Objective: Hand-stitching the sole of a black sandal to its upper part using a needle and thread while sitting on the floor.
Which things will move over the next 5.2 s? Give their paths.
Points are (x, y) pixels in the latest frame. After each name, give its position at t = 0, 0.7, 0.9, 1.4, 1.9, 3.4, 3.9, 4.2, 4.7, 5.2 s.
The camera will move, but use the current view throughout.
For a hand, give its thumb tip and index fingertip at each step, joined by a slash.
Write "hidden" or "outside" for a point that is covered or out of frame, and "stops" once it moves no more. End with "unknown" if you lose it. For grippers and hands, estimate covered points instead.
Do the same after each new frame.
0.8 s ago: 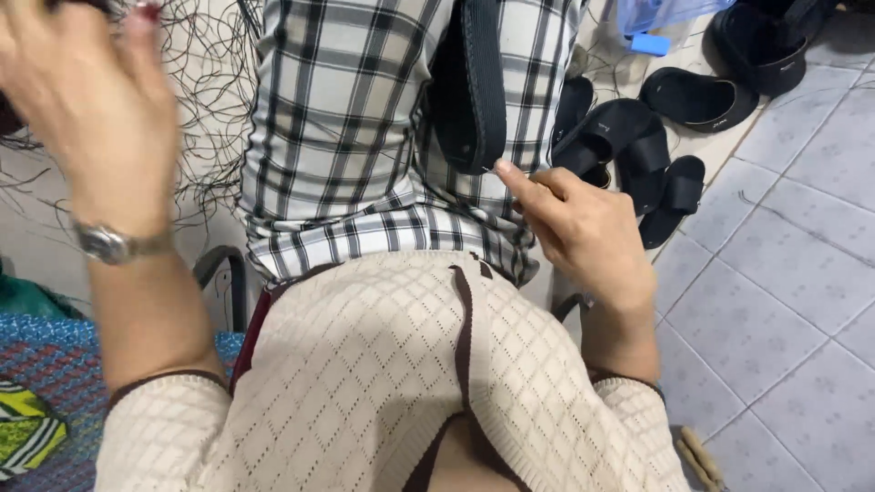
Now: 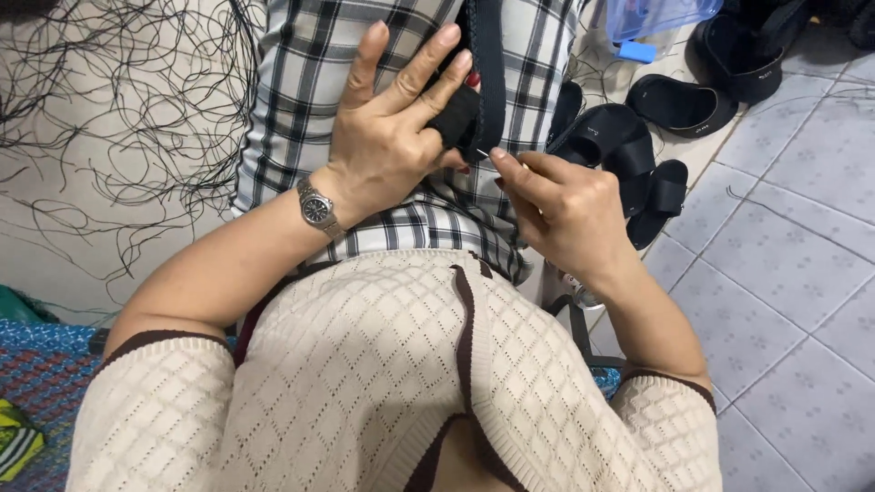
black sandal with stitched sole: (479, 71) (483, 69) (490, 67) (477, 73) (471, 74) (485, 72) (465, 62) (469, 64) (454, 72) (466, 74)
wooden-handled stitching awl: (526, 169) (533, 177) (539, 175) (547, 211) (540, 205) (542, 214) (557, 198) (582, 199) (509, 208) (637, 221)
black sewing thread: hidden (470, 157) (480, 164) (467, 198) (462, 198) (472, 198) (499, 169) (523, 184) (464, 216) (641, 182)
left hand: (491, 138)/(443, 135) (448, 176)/(460, 151) (454, 186)/(461, 168) (439, 164)/(435, 155) (420, 145)/(400, 156) (449, 197)/(447, 165) (445, 134)/(431, 157) (447, 130)/(437, 154) (450, 232)/(427, 207) (451, 160)/(423, 173)
right hand: (517, 183)/(498, 155) (514, 174)/(509, 160) (532, 183)/(510, 162) (498, 212)/(516, 179) (490, 203)/(516, 171) (506, 218)/(493, 222) (507, 190)/(513, 184) (546, 201)/(538, 198) (466, 185)/(465, 174) (607, 173)/(618, 186)

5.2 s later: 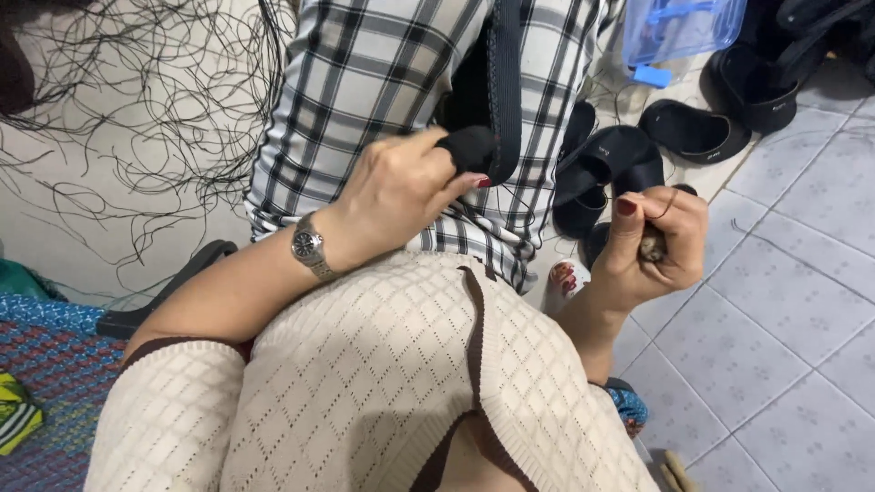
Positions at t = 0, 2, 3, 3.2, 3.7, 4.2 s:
black sandal with stitched sole: (495, 90) (504, 86) (505, 98) (509, 88) (648, 198) (648, 198)
wooden-handled stitching awl: (651, 246) (560, 196) (535, 187) (535, 188) (597, 274) (597, 274)
left hand: (472, 172)/(443, 183) (217, 28)/(159, 50) (502, 165)/(478, 128) (502, 167)/(452, 137) (498, 67)/(525, 27) outside
right hand: (626, 196)/(635, 211) (542, 216)/(527, 179) (524, 201)/(510, 173) (521, 197)/(513, 166) (639, 241)/(652, 218) (624, 404)/(639, 416)

